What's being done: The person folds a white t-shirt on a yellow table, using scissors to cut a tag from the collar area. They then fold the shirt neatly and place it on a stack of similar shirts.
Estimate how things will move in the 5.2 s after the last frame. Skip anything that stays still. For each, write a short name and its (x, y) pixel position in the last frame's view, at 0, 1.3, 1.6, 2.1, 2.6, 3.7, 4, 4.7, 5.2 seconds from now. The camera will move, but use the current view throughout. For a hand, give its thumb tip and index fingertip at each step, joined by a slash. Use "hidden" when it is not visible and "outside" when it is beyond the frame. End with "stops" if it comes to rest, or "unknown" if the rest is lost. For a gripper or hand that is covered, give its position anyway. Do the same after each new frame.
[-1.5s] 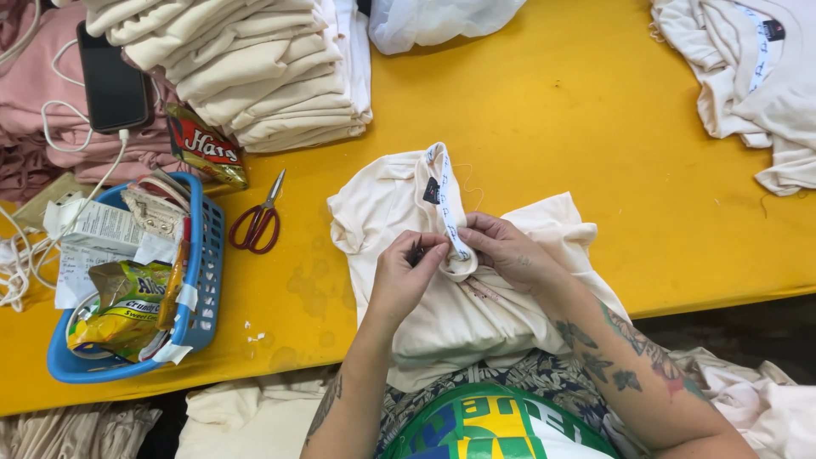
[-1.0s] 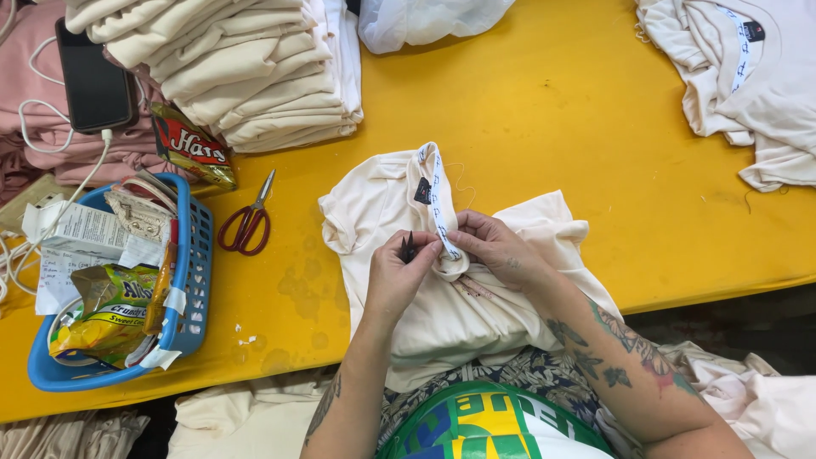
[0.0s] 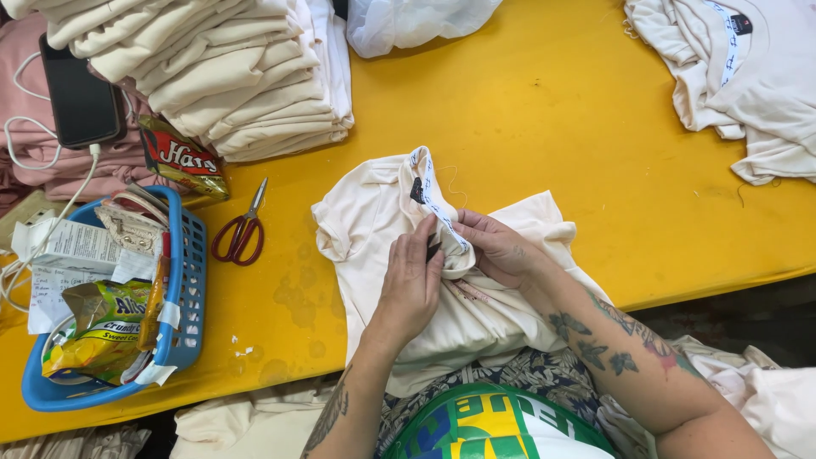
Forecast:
left hand: (437, 251)/(432, 215) (443, 251)/(445, 236) (444, 249)/(442, 230) (441, 251)/(441, 232) (440, 247)/(442, 228) (437, 247)/(439, 229) stops

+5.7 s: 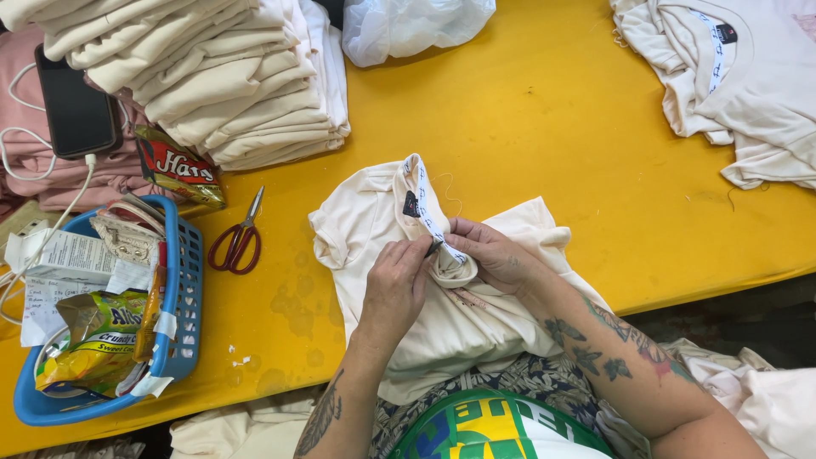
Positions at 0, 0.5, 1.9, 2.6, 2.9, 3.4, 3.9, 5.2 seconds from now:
black thread snips: (432, 249) (433, 249) (429, 271) (424, 272) (431, 272) (426, 252) (442, 246) (432, 269)
left hand: (427, 255)/(434, 238) (430, 255)/(435, 236) (447, 251)/(446, 249) (442, 248)/(442, 242) (439, 249)/(441, 246) (436, 254)/(431, 224) (442, 252)/(440, 227) (443, 244)/(445, 237)
right hand: (447, 239)/(438, 237) (449, 233)/(439, 236) (448, 231)/(444, 238) (446, 228)/(443, 232) (447, 231)/(446, 233) (453, 220)/(447, 226) stops

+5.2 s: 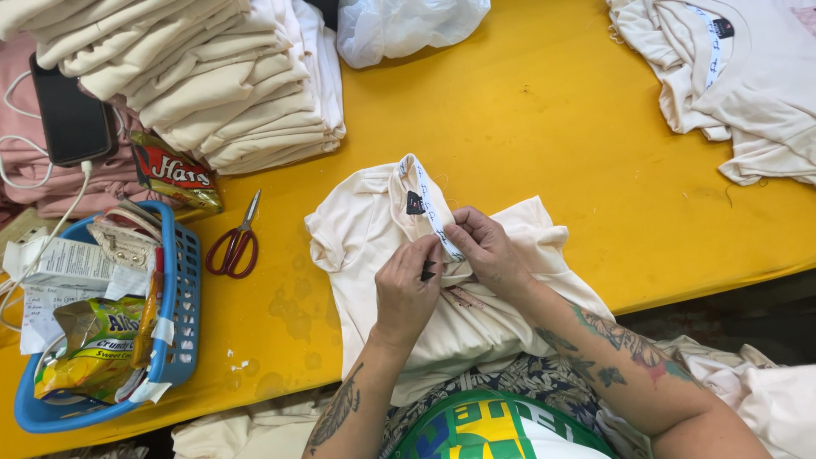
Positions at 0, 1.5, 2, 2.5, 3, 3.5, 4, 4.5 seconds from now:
black thread snips: (427, 270) (439, 246) (439, 243) (430, 240) (422, 264) (417, 262) (417, 258) (386, 246)
left hand: (437, 245)/(440, 238) (442, 249)/(438, 218) (442, 250)/(440, 218) (436, 241)/(432, 213) (441, 242)/(440, 235) (442, 249)/(441, 243) (434, 240)/(434, 234) (393, 256)/(379, 223)

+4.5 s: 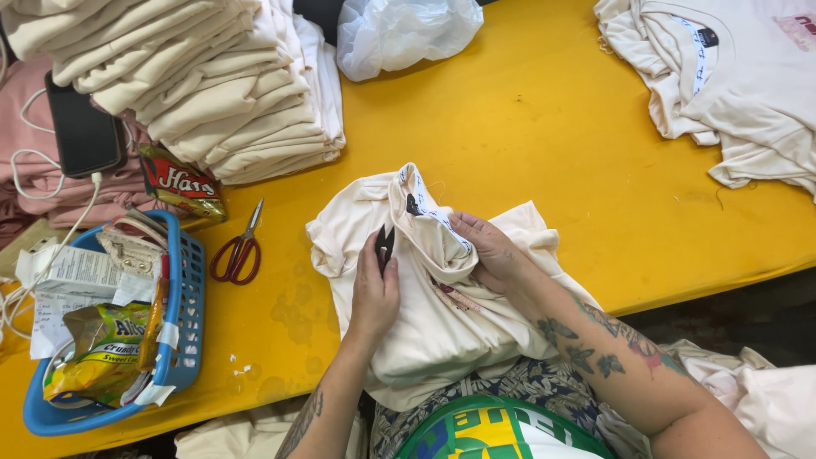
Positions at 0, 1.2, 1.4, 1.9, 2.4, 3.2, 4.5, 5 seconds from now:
black thread snips: (384, 249) (430, 248) (428, 247) (431, 249) (422, 251) (417, 251) (418, 257) (399, 256)
left hand: (391, 258)/(378, 226) (428, 259)/(426, 231) (425, 256)/(427, 231) (432, 258)/(429, 231) (424, 260)/(421, 232) (414, 260)/(415, 237) (417, 266)/(415, 239) (409, 263)/(405, 240)
right hand: (447, 215)/(441, 224) (441, 227)/(433, 235) (444, 228)/(435, 237) (444, 229)/(436, 235) (443, 230)/(437, 239) (439, 234)/(437, 239) stops

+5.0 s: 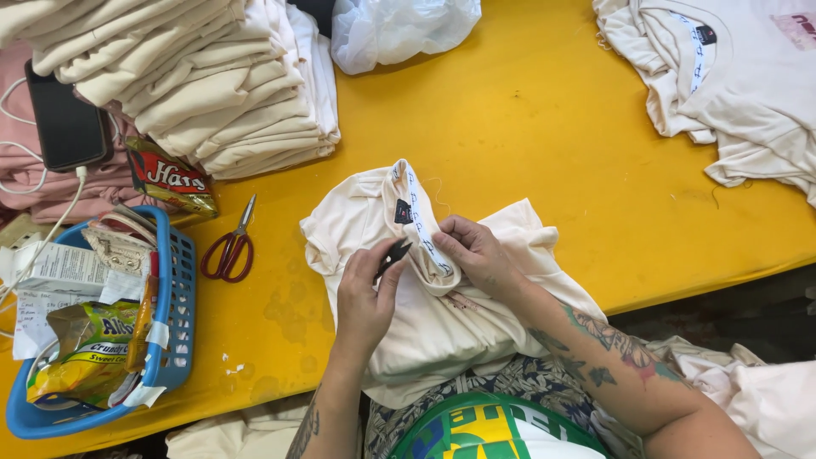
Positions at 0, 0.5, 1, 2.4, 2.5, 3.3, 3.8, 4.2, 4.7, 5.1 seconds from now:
cream FUBU t-shirt: (446, 305) (446, 303) (440, 300) (407, 279) (406, 281) (453, 275) (449, 218) (409, 222) (420, 236) (410, 234)
black thread snips: (394, 255) (348, 269) (383, 242) (347, 166) (334, 159) (254, 200) stops
left hand: (405, 262)/(401, 239) (376, 254)/(367, 246) (413, 246)/(396, 214) (355, 167)/(357, 153) (346, 164)/(348, 158) (381, 206)/(377, 213) (317, 118)/(298, 95) (352, 180)/(353, 169) (251, 268)/(279, 253) (306, 205)/(316, 198)
right hand: (433, 236)/(429, 243) (437, 229)/(432, 234) (430, 239)/(421, 233) (360, 180)/(362, 176) (360, 189)/(359, 179) (591, 207)/(619, 222) (394, 74)/outside (358, 189)/(352, 172) (350, 184)/(352, 178) (351, 184)/(350, 180)

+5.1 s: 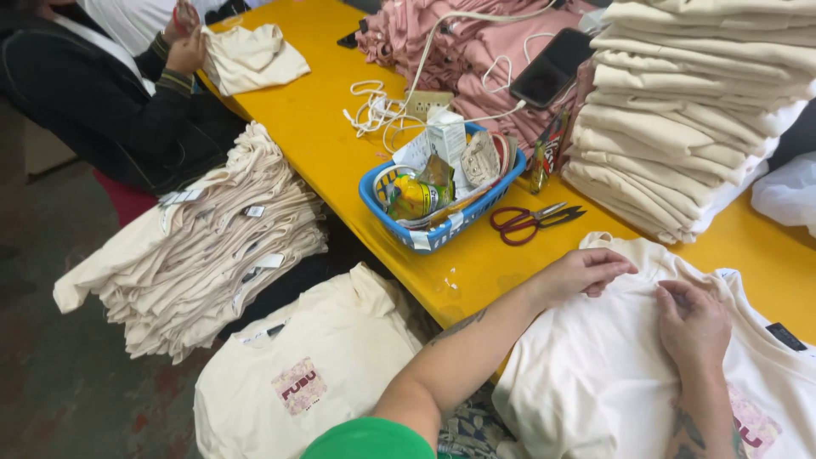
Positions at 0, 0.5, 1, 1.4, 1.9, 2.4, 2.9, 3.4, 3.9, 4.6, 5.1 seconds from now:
cream FUBU t-shirt: (657, 376) (715, 412) (735, 456) (728, 453) (711, 444) (714, 450) (738, 456) (722, 448) (750, 445) (741, 450) (729, 445)
left hand: (625, 268)/(635, 271) outside (780, 328)/(744, 342) (717, 287)/(721, 290) (698, 281)/(703, 289) (706, 291)/(709, 296) (715, 295)/(717, 300) (606, 243)/(600, 243) (636, 215)/(634, 210) (609, 227)/(614, 217) (425, 191)/(425, 193)
right hand: (661, 289)/(660, 285) (660, 294)/(661, 290) (655, 314)/(671, 299) (662, 304)/(675, 303) (665, 298)/(668, 302) (677, 303)/(671, 315) (682, 308)/(679, 321) (792, 313)/(803, 319) (710, 306)/(735, 289) (675, 271)/(661, 286) (658, 278)/(654, 291)

